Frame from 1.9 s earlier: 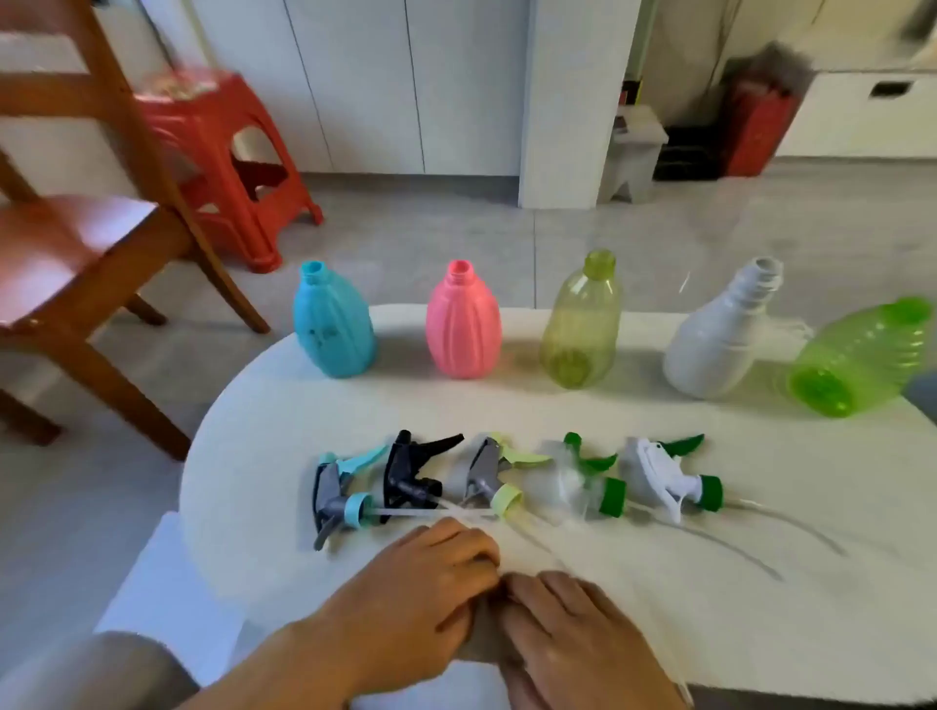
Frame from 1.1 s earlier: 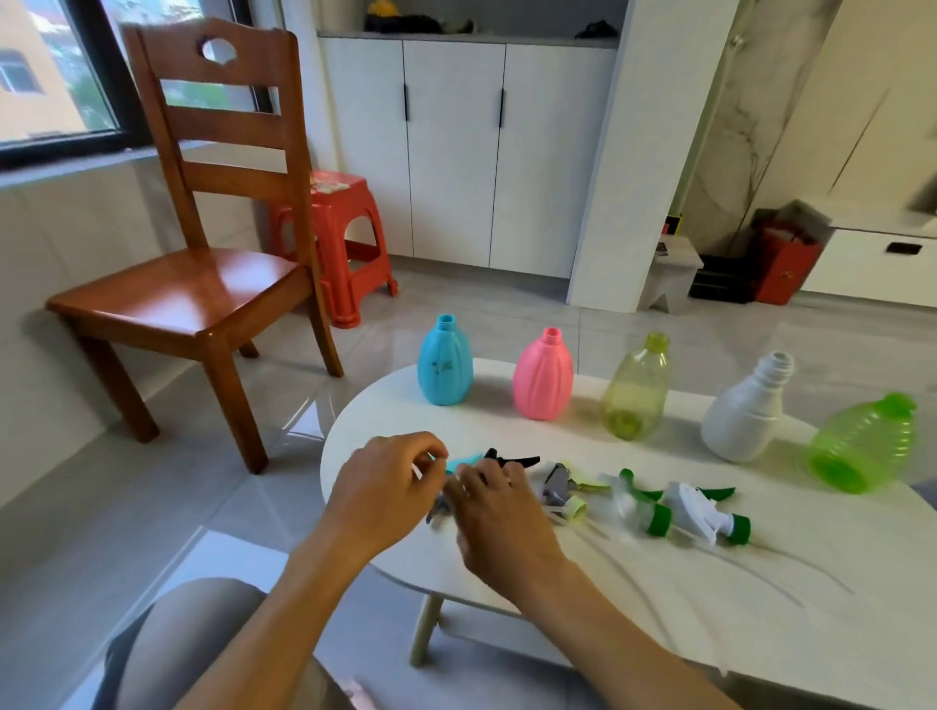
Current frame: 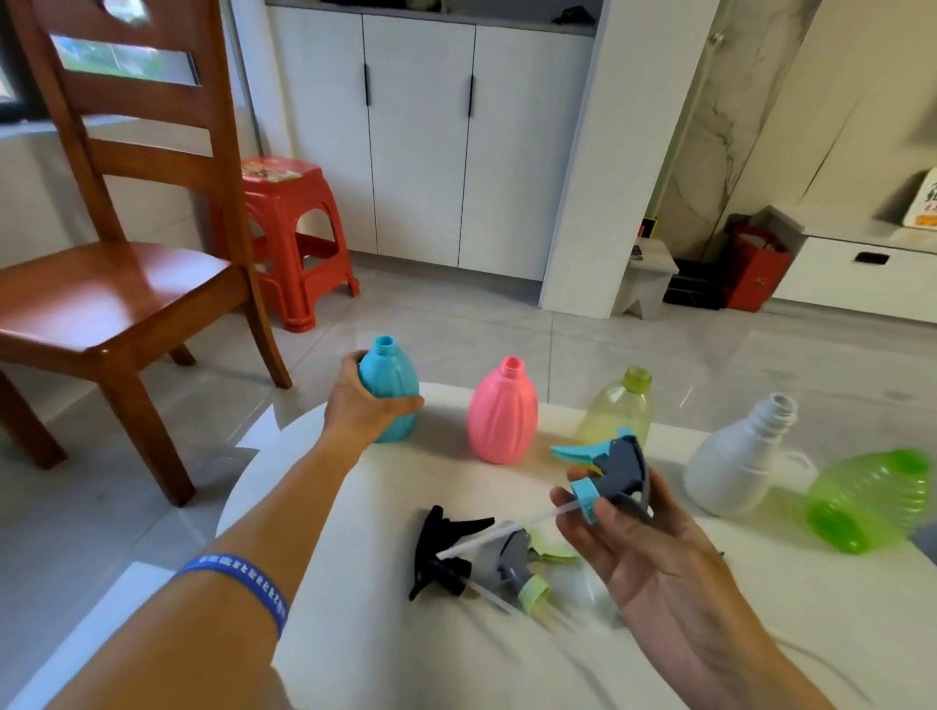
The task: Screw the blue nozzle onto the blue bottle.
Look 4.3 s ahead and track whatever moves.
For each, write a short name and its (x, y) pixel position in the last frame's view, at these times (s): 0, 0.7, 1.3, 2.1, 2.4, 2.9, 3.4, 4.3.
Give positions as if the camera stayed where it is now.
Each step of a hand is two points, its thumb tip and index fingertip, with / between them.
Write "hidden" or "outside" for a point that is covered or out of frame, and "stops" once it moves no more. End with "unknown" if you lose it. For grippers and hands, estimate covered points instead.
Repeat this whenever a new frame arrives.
blue plastic bottle: (388, 389) (488, 458) (479, 453) (529, 495) (534, 502) (528, 502) stops
blue and gray spray nozzle: (615, 476) (788, 431) (782, 441) (673, 470) (662, 478) (657, 481) (640, 482) (645, 523)
left hand: (424, 403)/(374, 360) (501, 524)/(488, 405) (482, 515)/(469, 400) (529, 568)/(530, 438) (541, 578)/(535, 445) (530, 579)/(526, 447) (521, 571)/(522, 444) (514, 578)/(528, 451)
right hand: (595, 521)/(590, 459) (755, 469)/(765, 407) (724, 480)/(760, 425) (648, 522)/(657, 461) (634, 530)/(650, 458) (626, 532)/(671, 434) (603, 526)/(644, 434) (615, 544)/(619, 489)

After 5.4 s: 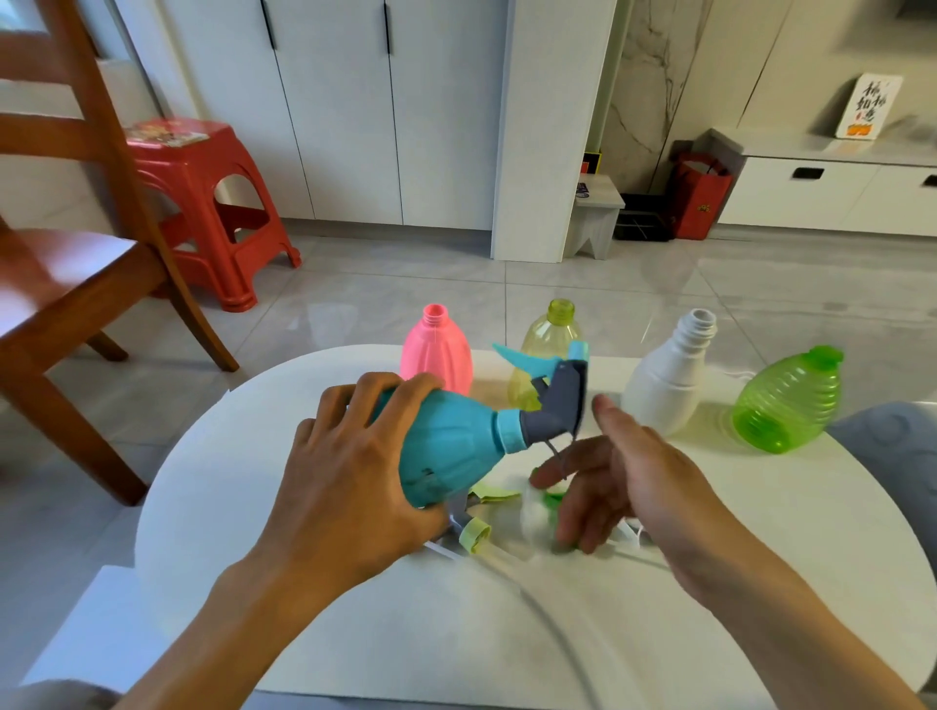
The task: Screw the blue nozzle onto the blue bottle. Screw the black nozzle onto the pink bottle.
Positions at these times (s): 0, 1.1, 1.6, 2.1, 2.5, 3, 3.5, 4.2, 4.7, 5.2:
blue plastic bottle: (435, 447) (476, 461) (505, 559) (523, 534) (540, 539) (541, 509) (534, 524) (403, 389) (320, 368) (320, 366)
blue and gray spray nozzle: (555, 403) (591, 420) (587, 409) (598, 398) (569, 360) (572, 353) (590, 358) (392, 260) (298, 282) (300, 282)
left hand: (445, 513)/(430, 390) (508, 536)/(478, 416) (521, 572)/(536, 499) (552, 577)/(542, 480) (550, 551)/(559, 494) (583, 584)/(549, 453) (559, 580)/(550, 458) (438, 431)/(387, 335) (337, 401)/(304, 331) (274, 448)/(266, 416)
right hand: (591, 402)/(545, 456) (621, 386)/(591, 393) (601, 402)/(571, 381) (610, 393)/(587, 376) (592, 407)/(567, 389) (576, 398)/(545, 387) (579, 404)/(532, 402) (512, 442)/(508, 392) (475, 496)/(474, 466) (467, 521)/(462, 498)

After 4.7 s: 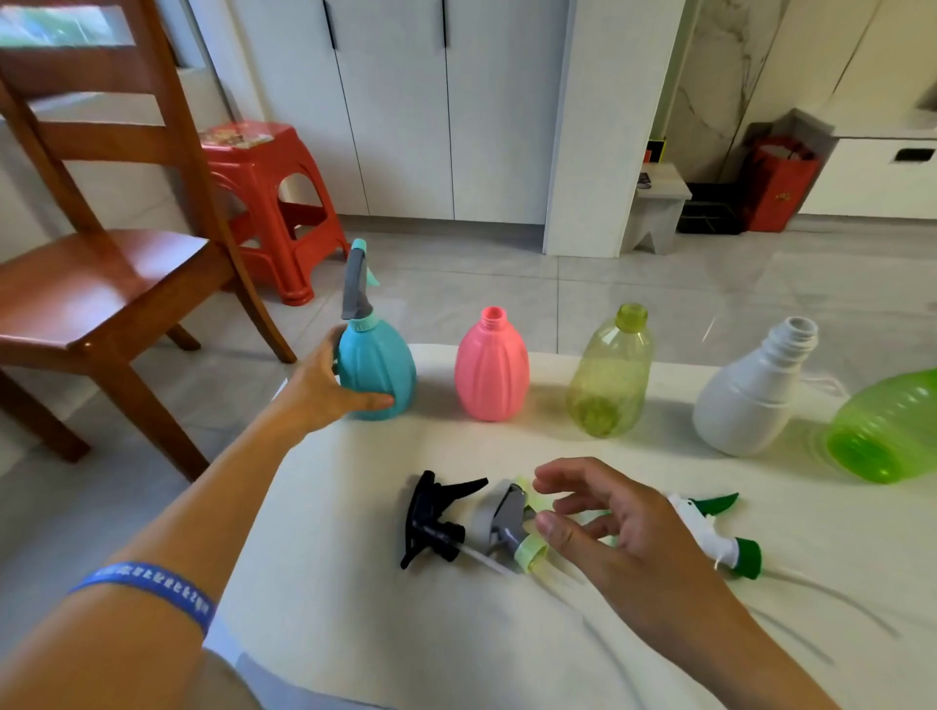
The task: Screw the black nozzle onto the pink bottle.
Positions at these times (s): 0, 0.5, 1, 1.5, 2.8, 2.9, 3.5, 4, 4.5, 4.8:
pink plastic bottle: (492, 367) (492, 367) (492, 367) (492, 367) (513, 370) (513, 363) (455, 418) (509, 443) (520, 453) (521, 459)
black spray nozzle: (432, 520) (432, 520) (437, 529) (481, 482) (693, 386) (713, 383) (795, 378) (699, 403) (674, 440) (661, 440)
left hand: (391, 403)/(360, 331) (330, 447)/(323, 414) (448, 563)/(460, 510) (474, 501)/(501, 475) (548, 398)/(492, 333) (544, 397)/(490, 324) (469, 479)/(437, 367) (524, 508)/(498, 381) (523, 520)/(512, 393) (525, 529)/(516, 400)
right hand: (537, 517)/(536, 486) (526, 543)/(522, 518) (552, 518)/(544, 505) (561, 495)/(553, 489) (678, 418)/(665, 403) (693, 419)/(687, 400) (716, 421)/(728, 368) (631, 457)/(639, 403) (622, 466)/(617, 423) (602, 476)/(619, 417)

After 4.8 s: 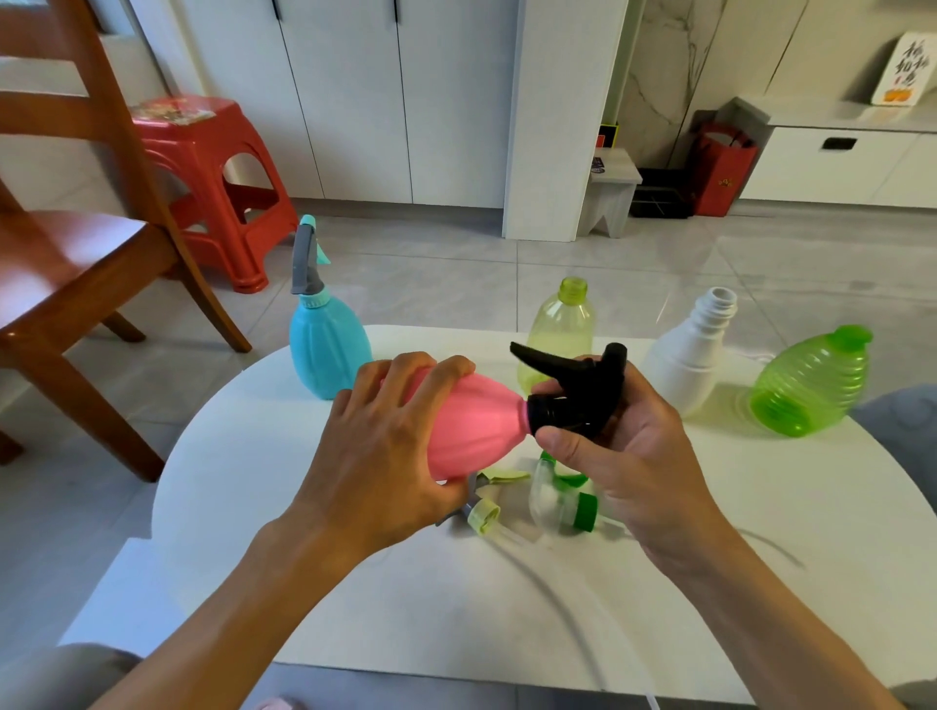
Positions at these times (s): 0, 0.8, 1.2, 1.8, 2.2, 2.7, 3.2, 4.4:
pink plastic bottle: (467, 423) (481, 447) (482, 438) (461, 432) (453, 419) (459, 447) (476, 441) (539, 520)
black spray nozzle: (583, 391) (583, 389) (589, 384) (563, 408) (555, 412) (560, 447) (586, 451) (572, 357)
left hand: (474, 490)/(462, 369) (499, 522)/(484, 389) (502, 517)/(483, 381) (472, 502)/(459, 377) (467, 483)/(451, 363) (461, 517)/(467, 388) (482, 500)/(477, 380) (561, 568)/(566, 459)
right hand: (540, 434)/(555, 379) (550, 436)/(569, 377) (532, 420)/(613, 315) (567, 447)/(567, 381) (578, 421)/(572, 417) (537, 443)/(529, 434) (556, 429)/(551, 425) (580, 386)/(553, 390)

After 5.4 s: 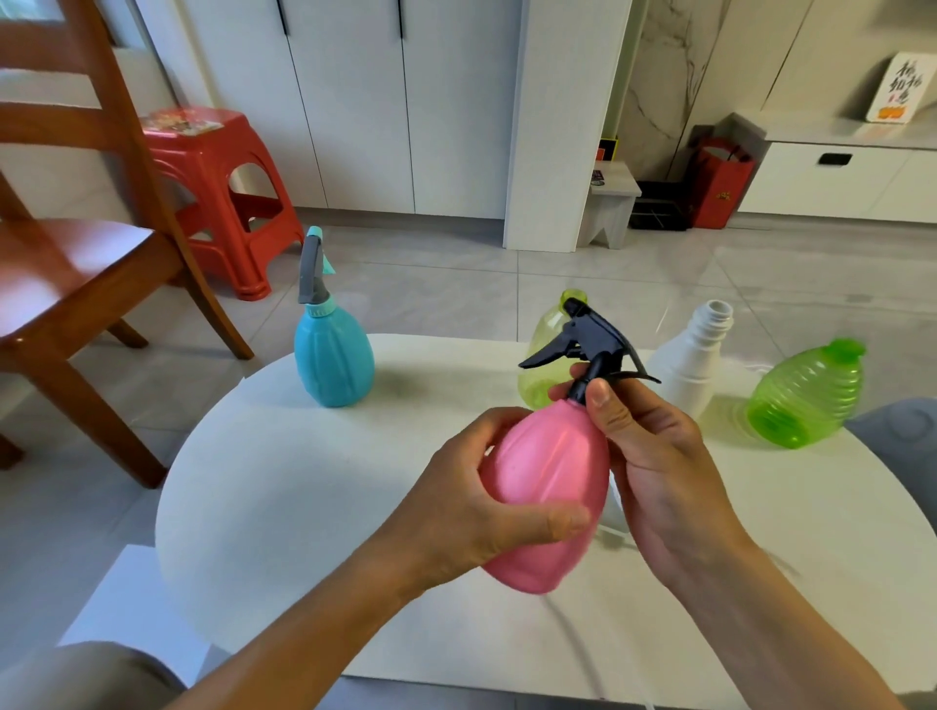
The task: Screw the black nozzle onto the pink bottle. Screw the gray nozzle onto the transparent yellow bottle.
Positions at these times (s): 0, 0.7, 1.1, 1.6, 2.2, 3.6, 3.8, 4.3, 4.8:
pink plastic bottle: (545, 493) (517, 465) (440, 374) (448, 362) stops
black spray nozzle: (591, 344) (500, 342) (423, 278) (437, 280) stops
transparent yellow bottle: (553, 351) (553, 351) (553, 351) (553, 351) (553, 351) (488, 397) (456, 412) (458, 413) (472, 417)
gray and pale yellow spray nozzle: (476, 506) (476, 506) (476, 506) (476, 506) (472, 505) (827, 298) (831, 307) (774, 318) (701, 337)
left hand: (591, 532)/(553, 421) (568, 473)/(512, 378) (477, 380)/(419, 317) (478, 374)/(429, 313) (475, 370)/(462, 321) (504, 452)/(477, 365) (465, 461)/(440, 376) (468, 466)/(442, 377) (480, 472)/(458, 380)
right hand: (594, 383)/(568, 381) (522, 428)/(520, 387) (572, 417)/(558, 404) (553, 442)/(543, 443) (477, 561)/(476, 534) (782, 338)/(817, 300) (787, 344)/(824, 310) (742, 356)/(782, 320) (668, 377)/(700, 335)

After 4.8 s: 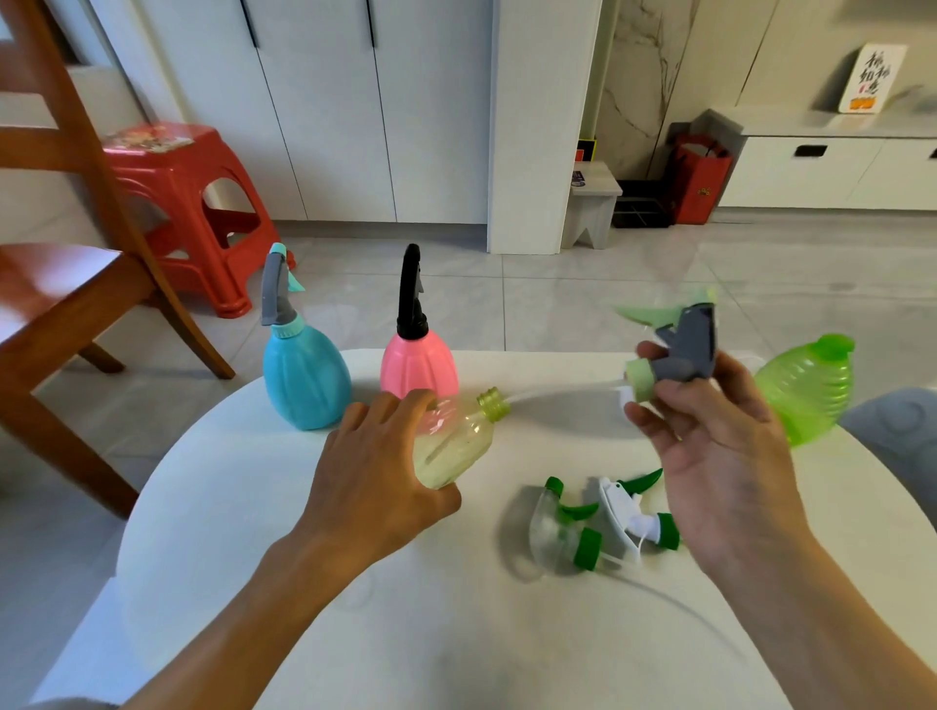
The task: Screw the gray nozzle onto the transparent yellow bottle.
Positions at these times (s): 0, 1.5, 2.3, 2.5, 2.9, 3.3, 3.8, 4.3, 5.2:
transparent yellow bottle: (449, 439) (477, 458) (476, 466) (459, 461) (455, 468) (440, 482) (443, 489) (455, 488) (466, 486)
gray and pale yellow spray nozzle: (682, 348) (605, 413) (584, 409) (565, 408) (562, 420) (541, 481) (544, 483) (553, 496) (564, 508)
left hand: (461, 496)/(434, 398) (482, 514)/(473, 405) (485, 524)/(472, 411) (470, 523)/(460, 409) (458, 527)/(459, 410) (439, 545)/(456, 423) (439, 554)/(463, 432) (440, 545)/(465, 431) (445, 544)/(470, 437)
right hand: (652, 389)/(682, 342) (575, 430)/(588, 391) (524, 463)/(610, 325) (539, 473)/(549, 356) (548, 461)/(535, 393) (525, 499)/(507, 457) (506, 510)/(518, 477) (502, 506)/(511, 444) (517, 483)/(526, 453)

